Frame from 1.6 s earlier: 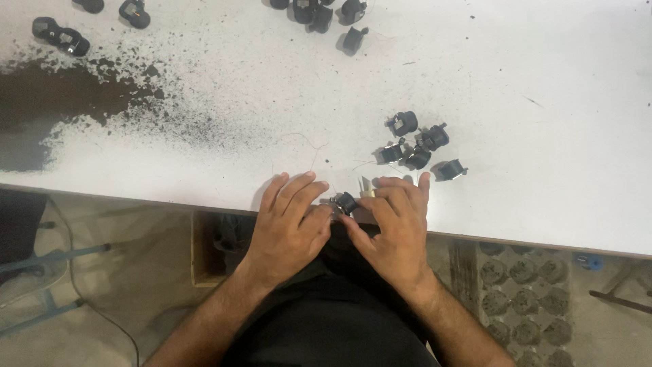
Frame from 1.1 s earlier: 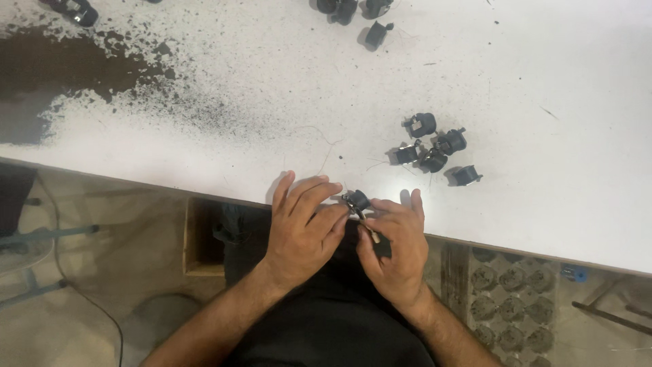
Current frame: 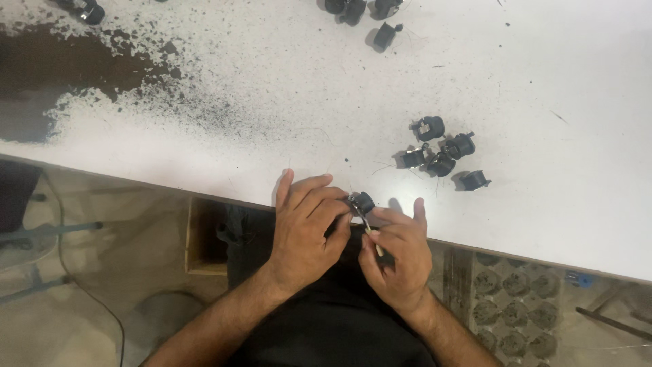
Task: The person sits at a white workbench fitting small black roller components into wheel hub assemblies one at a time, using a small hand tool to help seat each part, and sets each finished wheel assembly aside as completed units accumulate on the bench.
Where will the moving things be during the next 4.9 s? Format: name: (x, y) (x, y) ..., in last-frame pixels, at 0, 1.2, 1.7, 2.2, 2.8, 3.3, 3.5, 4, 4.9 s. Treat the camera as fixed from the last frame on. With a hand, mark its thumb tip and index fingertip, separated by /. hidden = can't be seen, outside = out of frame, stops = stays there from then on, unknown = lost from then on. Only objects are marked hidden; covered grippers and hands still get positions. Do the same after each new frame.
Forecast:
small blade with taped handle: (371, 232) (386, 188) (387, 193) (387, 196) (385, 200) (385, 196) (395, 220) (372, 238) (377, 242)
small black roller component: (362, 203) (364, 209) (370, 211) (368, 212) (371, 220) (364, 217) stops
left hand: (347, 216)/(347, 210) (347, 213)/(356, 193) (349, 217)/(357, 202) (347, 225)/(349, 209) (359, 229)/(361, 217) (344, 222)/(342, 216) (351, 226)/(344, 221) (350, 225)/(342, 222) (356, 225)/(347, 225)
right hand: (366, 234)/(374, 236) (364, 227)/(376, 201) (367, 226)/(381, 206) (367, 228)/(380, 210) (369, 237)/(378, 214) (370, 234)/(376, 211) (385, 234)/(393, 227) (367, 241)/(375, 234) (369, 243)/(376, 238)

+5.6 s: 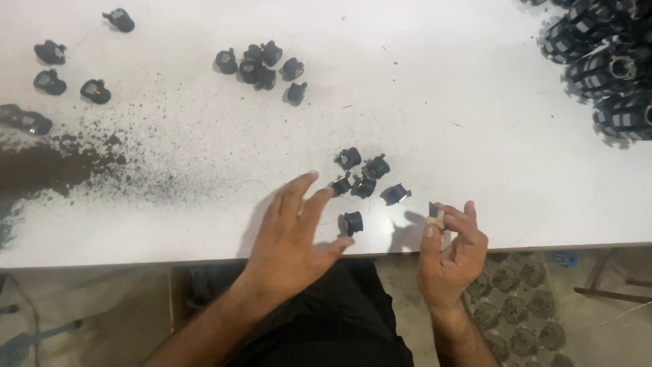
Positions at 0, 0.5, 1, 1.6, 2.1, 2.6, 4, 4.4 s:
small blade with taped handle: (435, 216) (473, 196) (461, 176) (273, 209) outside (409, 56) (348, 123) (345, 139)
left hand: (348, 242)/(329, 190) (504, 68)/(484, 29) (289, 240)/(296, 215) (220, 234)/(214, 216) (240, 210)/(230, 200) (251, 188)/(239, 181) (222, 235)/(207, 232) (209, 266)/(191, 262)
right hand: (432, 225)/(451, 218) (469, 203)/(490, 196) (459, 178)/(460, 172) (287, 198)/(282, 184) outside (407, 58)/(415, 35) (354, 129)/(353, 126) (347, 146)/(348, 146)

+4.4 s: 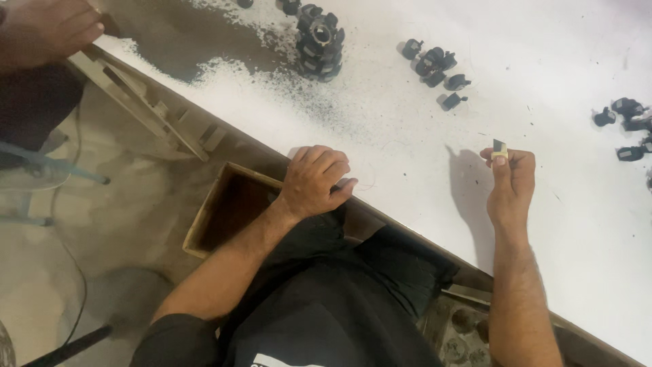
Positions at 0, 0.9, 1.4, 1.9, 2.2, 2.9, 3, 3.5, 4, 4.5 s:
small blade with taped handle: (499, 151) (499, 198) (465, 255) (477, 274) (479, 273) (487, 270) (493, 262) (485, 208) (438, 172) (446, 184)
black wheel hub with metal centre: (320, 35) (320, 35) (320, 35) (320, 35) (320, 35) (320, 35) (320, 35) (320, 35) (333, 86) (333, 122)
black wheel hub with metal centre: (320, 50) (320, 50) (320, 50) (320, 50) (320, 50) (320, 50) (320, 50) (320, 50) (334, 95) (338, 126)
black wheel hub with metal centre: (320, 64) (320, 64) (320, 64) (320, 64) (320, 64) (320, 64) (320, 64) (320, 64) (329, 107) (328, 139)
left hand: (354, 181)/(346, 170) (344, 212)/(332, 200) (350, 201)/(332, 195) (354, 208)/(334, 204) (356, 207)/(334, 203) (357, 207)/(338, 203) (359, 203)/(341, 199) (359, 80)/(334, 51) (363, 63)/(338, 36) (353, 144)/(383, 83)
right hand: (500, 156)/(496, 157) (504, 187)/(501, 188) (467, 250)/(457, 244) (481, 264)/(477, 260) (483, 264)/(481, 261) (490, 264)/(486, 258) (494, 257)/(484, 255) (488, 214)/(487, 212) (440, 175)/(436, 175) (441, 190)/(442, 188)

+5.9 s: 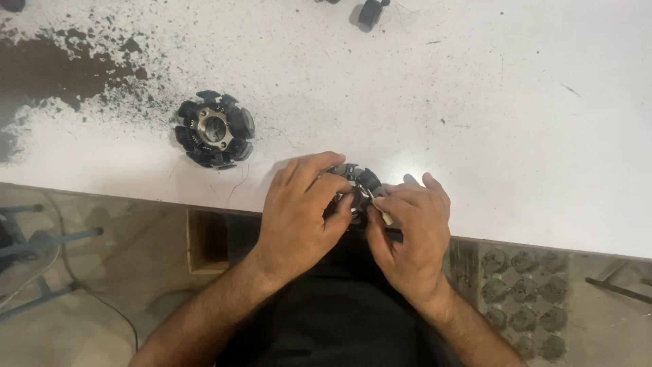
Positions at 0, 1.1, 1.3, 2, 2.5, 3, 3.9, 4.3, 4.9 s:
right hand: (373, 208)/(381, 199) (374, 206)/(385, 199) (371, 207)/(381, 199) (371, 205)/(379, 199) (374, 209)/(384, 201) (371, 206)/(380, 200) (374, 211)/(381, 203) (373, 210)/(380, 203) (366, 209)/(368, 206)

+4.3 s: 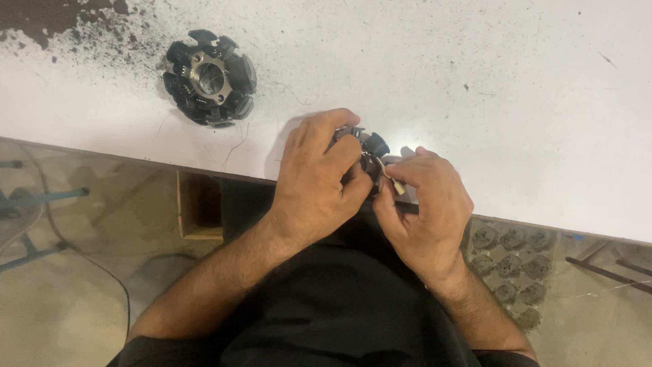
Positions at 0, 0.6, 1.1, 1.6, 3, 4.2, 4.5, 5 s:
small blade with taped handle: (392, 178) (378, 175) (393, 173) (380, 157) (364, 180) (538, 128) (399, 164) (475, 153)
black wheel hub with metal centre: (360, 159) (363, 160) (351, 166) (343, 168) (354, 167) (517, 101) stops
black wheel hub with metal centre: (210, 77) (210, 77) (210, 77) (210, 77) (210, 77) (226, 81) (303, 133) (376, 163)
black wheel hub with metal centre: hidden hidden hidden hidden hidden (233, 98) (248, 127) (248, 127)
left hand: (360, 166)/(358, 154) (351, 168)/(352, 161) (347, 156)/(347, 139) (345, 176)/(352, 159) (325, 170)/(322, 156) (247, 126)/(223, 9) (335, 141)/(347, 115) (394, 141)/(393, 126)
right hand: (383, 177)/(392, 170) (375, 176)/(379, 172) (384, 171)/(396, 163) (376, 167)/(386, 155) (355, 176)/(364, 173) (525, 145)/(549, 134) (411, 171)/(421, 162) (466, 172)/(492, 159)

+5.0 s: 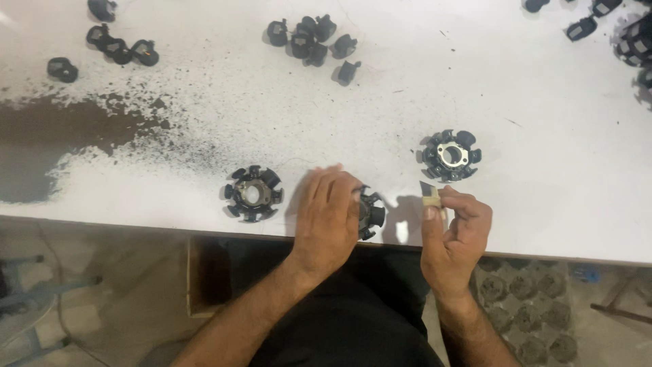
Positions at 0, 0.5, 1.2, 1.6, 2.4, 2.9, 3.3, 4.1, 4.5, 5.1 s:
small blade with taped handle: (430, 196) (397, 213) (398, 189) (397, 210) (391, 215) (393, 216) (382, 214) (399, 211) (398, 209) (387, 223)
black wheel hub with metal centre: (357, 213) (361, 216) (366, 208) (366, 207) (365, 209) (365, 209) (364, 212) (364, 215) (363, 216) (367, 221)
left hand: (362, 192)/(361, 181) (369, 228)/(362, 210) (378, 223)/(379, 201) (372, 212)/(365, 201) (373, 217)/(369, 209) (367, 211)/(362, 210) (364, 211)/(361, 207) (363, 207)/(358, 196) (359, 204)/(362, 197) (361, 210)/(359, 200)
right hand: (427, 212)/(443, 199) (390, 215)/(399, 206) (396, 199)/(409, 186) (393, 215)/(404, 206) (387, 218)/(392, 210) (388, 220)/(395, 213) (384, 220)/(387, 214) (393, 212)/(400, 205) (391, 213)/(397, 206) (383, 227)/(389, 218)

